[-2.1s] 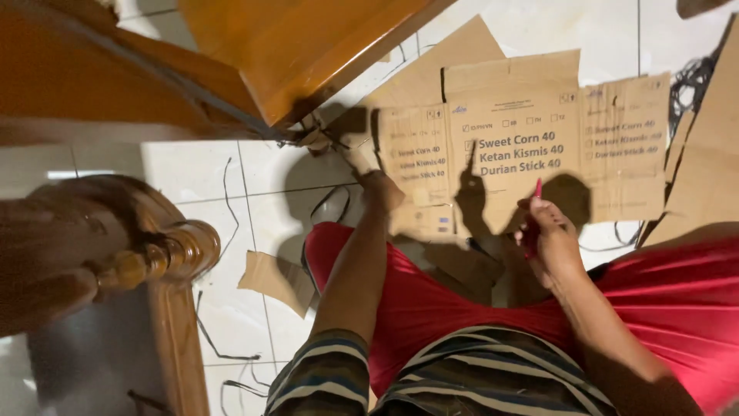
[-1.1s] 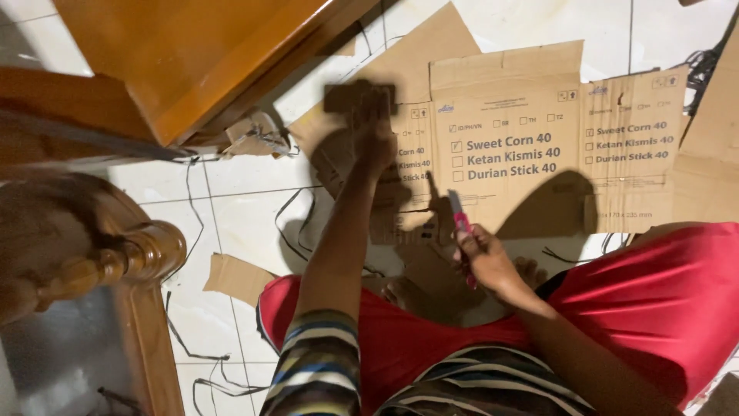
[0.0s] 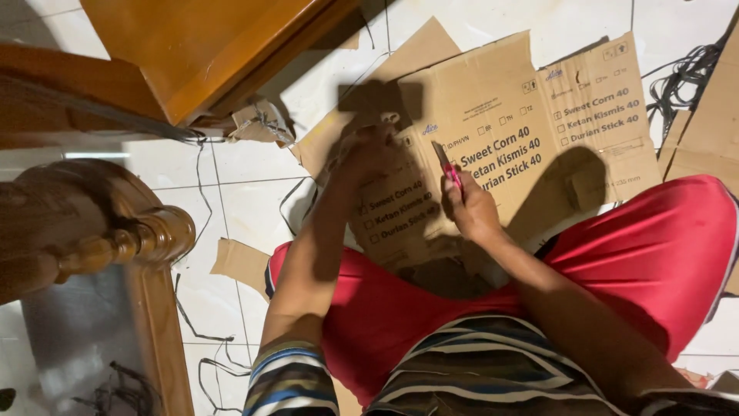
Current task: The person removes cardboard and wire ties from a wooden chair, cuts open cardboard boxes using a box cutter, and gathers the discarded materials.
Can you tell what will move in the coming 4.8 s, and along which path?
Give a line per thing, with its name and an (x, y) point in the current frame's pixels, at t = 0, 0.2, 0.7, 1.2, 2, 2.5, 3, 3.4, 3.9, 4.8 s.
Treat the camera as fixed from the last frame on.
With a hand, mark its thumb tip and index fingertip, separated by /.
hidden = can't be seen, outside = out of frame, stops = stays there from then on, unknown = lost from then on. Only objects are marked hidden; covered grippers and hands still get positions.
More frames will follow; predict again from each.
pink box cutter: (451, 174) (442, 162) (421, 146) (419, 147) (426, 152) (422, 168) (424, 171) (425, 165) (437, 195) (449, 206)
large printed cardboard panel: (485, 144) (481, 148) (481, 144) (489, 137) (489, 127) (478, 145) (474, 140) (492, 134) (464, 102) (453, 96)
narrow printed cardboard panel with arrow symbols: (597, 119) (590, 120) (591, 122) (605, 116) (607, 106) (586, 107) (584, 105) (611, 111) (576, 40) (559, 35)
small printed cardboard end panel: (390, 208) (396, 209) (396, 212) (401, 209) (397, 202) (404, 221) (405, 226) (397, 210) (387, 191) (384, 189)
left hand: (402, 145)/(393, 141) (403, 145)/(394, 142) (411, 145)/(401, 142) (411, 149)/(406, 149) (416, 140)/(408, 140) (417, 145)/(402, 143) (410, 139)/(399, 139) (415, 133)/(408, 132) (384, 109)/(379, 94) (374, 107)/(372, 106)
right hand: (444, 185)/(446, 187) (437, 175)/(442, 178) (416, 161)/(425, 162) (416, 165)/(425, 169) (422, 169)/(429, 171) (419, 185)/(427, 185) (422, 189)/(430, 187) (418, 179)/(429, 184) (433, 198)/(443, 206) (459, 217)/(463, 214)

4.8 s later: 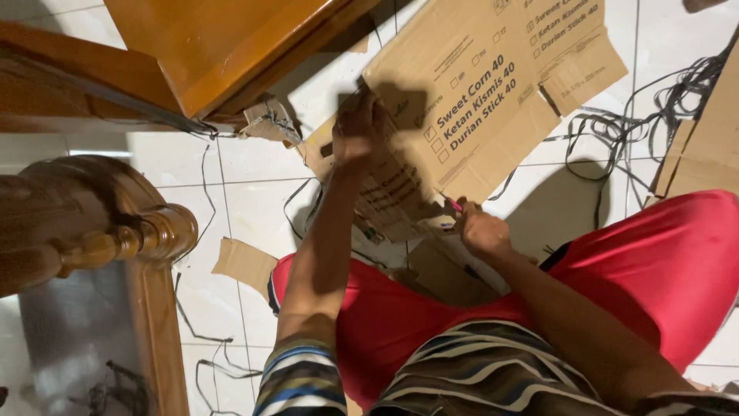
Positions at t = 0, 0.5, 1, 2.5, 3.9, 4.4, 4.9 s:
pink box cutter: (454, 205) (454, 210) (497, 181) (485, 182) (500, 115) (492, 134) (490, 149)
large printed cardboard panel: (462, 92) (461, 94) (425, 121) (466, 167) (449, 179) (451, 183) (438, 178)
narrow printed cardboard panel with arrow symbols: (568, 35) (566, 38) (515, 49) (531, 72) (510, 86) (516, 95) (480, 89)
small printed cardboard end panel: (390, 185) (409, 191) (364, 198) (409, 203) stops
left hand: (383, 101)/(380, 100) (382, 106)/(379, 108) (334, 149)/(326, 155) (429, 113)/(415, 112) (460, 154)/(460, 138) (467, 141)/(456, 146) (436, 130)/(432, 109)
right hand: (464, 215)/(468, 212) (465, 219)/(465, 214) (493, 189)/(498, 199) (479, 174)/(480, 175) (497, 126)/(503, 126) (491, 145)/(496, 146) (490, 160)/(490, 154)

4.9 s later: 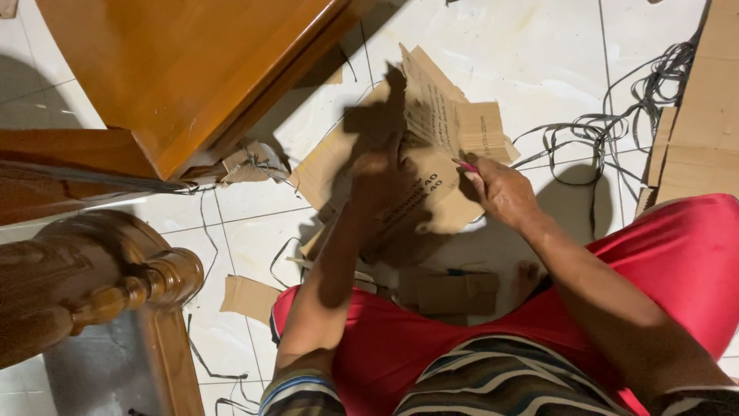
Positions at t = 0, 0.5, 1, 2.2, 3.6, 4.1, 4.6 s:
pink box cutter: (468, 166) (460, 171) (451, 165) (452, 167) (468, 176) (453, 165) (465, 185)
large printed cardboard panel: (418, 202) (412, 210) (412, 211) (416, 215) (428, 218) (424, 217) (423, 230)
narrow printed cardboard panel with arrow symbols: (445, 113) (457, 114) (457, 115) (467, 127) (494, 143) (487, 136) (495, 161)
left hand: (410, 157)/(402, 138) (409, 138)/(409, 137) (412, 137)/(411, 141) (411, 137)/(409, 152) (434, 166)/(425, 171) (434, 180)/(432, 171) (431, 188)/(424, 186)
right hand: (468, 177)/(469, 171) (464, 184)/(467, 177) (453, 178)/(459, 174) (455, 178)/(459, 176) (473, 190)/(477, 188) (453, 179)/(461, 175) (463, 202)/(467, 198)

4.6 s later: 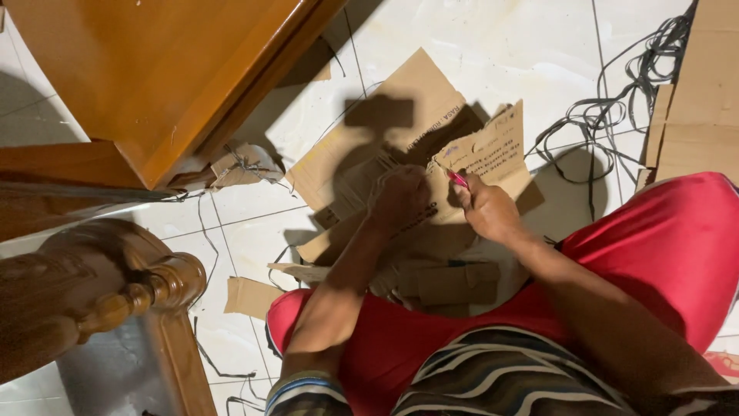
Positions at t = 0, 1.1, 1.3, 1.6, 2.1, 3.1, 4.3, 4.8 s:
pink box cutter: (458, 179) (450, 187) (446, 183) (453, 194) (456, 183) (488, 177) (534, 137) (534, 137)
large printed cardboard panel: (418, 225) (407, 226) (407, 229) (400, 217) (399, 205) (299, 222) stops
narrow printed cardboard panel with arrow symbols: (487, 153) (483, 148) (483, 149) (464, 136) (458, 118) (411, 99) (358, 149) (345, 155)
left hand: (425, 183)/(418, 181) (431, 164)/(424, 161) (428, 163)/(425, 163) (407, 152)/(401, 157) (400, 145)/(392, 150) (336, 134)/(333, 126) (308, 146)/(268, 140) (361, 173)/(377, 187)
right hand: (457, 196)/(461, 192) (450, 200)/(458, 199) (447, 194)/(452, 190) (454, 202)/(459, 200) (456, 197)/(460, 195) (482, 192)/(489, 186) (425, 153)/(413, 141) (380, 200)/(378, 173)

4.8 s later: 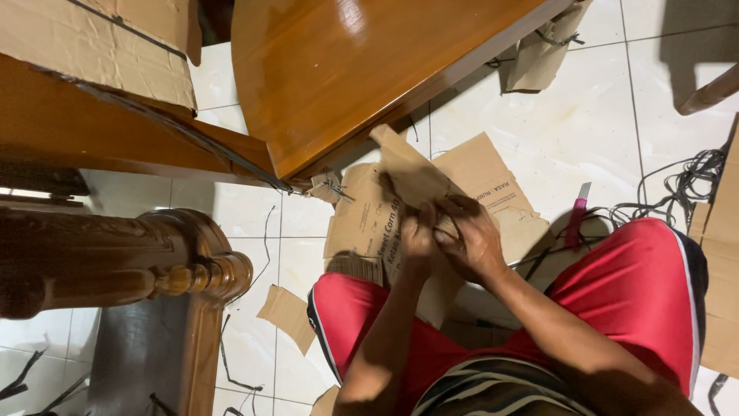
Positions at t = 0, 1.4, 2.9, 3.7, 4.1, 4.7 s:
narrow printed cardboard panel with arrow symbols: (421, 185) (414, 188) (425, 184) (291, 214) (211, 253) (118, 225)
left hand: (434, 197)/(443, 212) (425, 223)/(413, 200) (386, 207)/(390, 198) (264, 257)/(293, 263) (199, 272)/(230, 244) (176, 210)/(87, 249)
right hand: (439, 228)/(441, 207) (427, 246)/(436, 239) (460, 182)/(454, 175) (332, 199)/(317, 165) (243, 256)/(222, 224) (165, 206)/(147, 195)

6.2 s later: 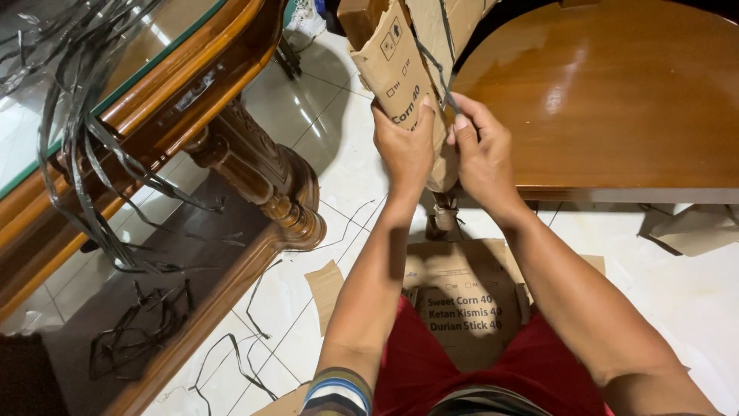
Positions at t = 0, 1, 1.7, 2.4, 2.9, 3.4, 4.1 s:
narrow printed cardboard panel with arrow symbols: (402, 87) (405, 83) (407, 84) (405, 76) (416, 78) (418, 75) (407, 81)
left hand: (427, 102)/(395, 94) (426, 125)/(392, 104) (445, 136)/(414, 113) (443, 133)/(432, 100) (400, 104)/(401, 96) (404, 53)/(403, 44) (372, 53)/(382, 53)
right hand: (459, 117)/(449, 94) (391, 112)/(434, 97) (388, 114)/(431, 80) (372, 114)/(428, 68) (389, 103)/(436, 85) (392, 102)/(434, 82) (391, 103)/(430, 77)

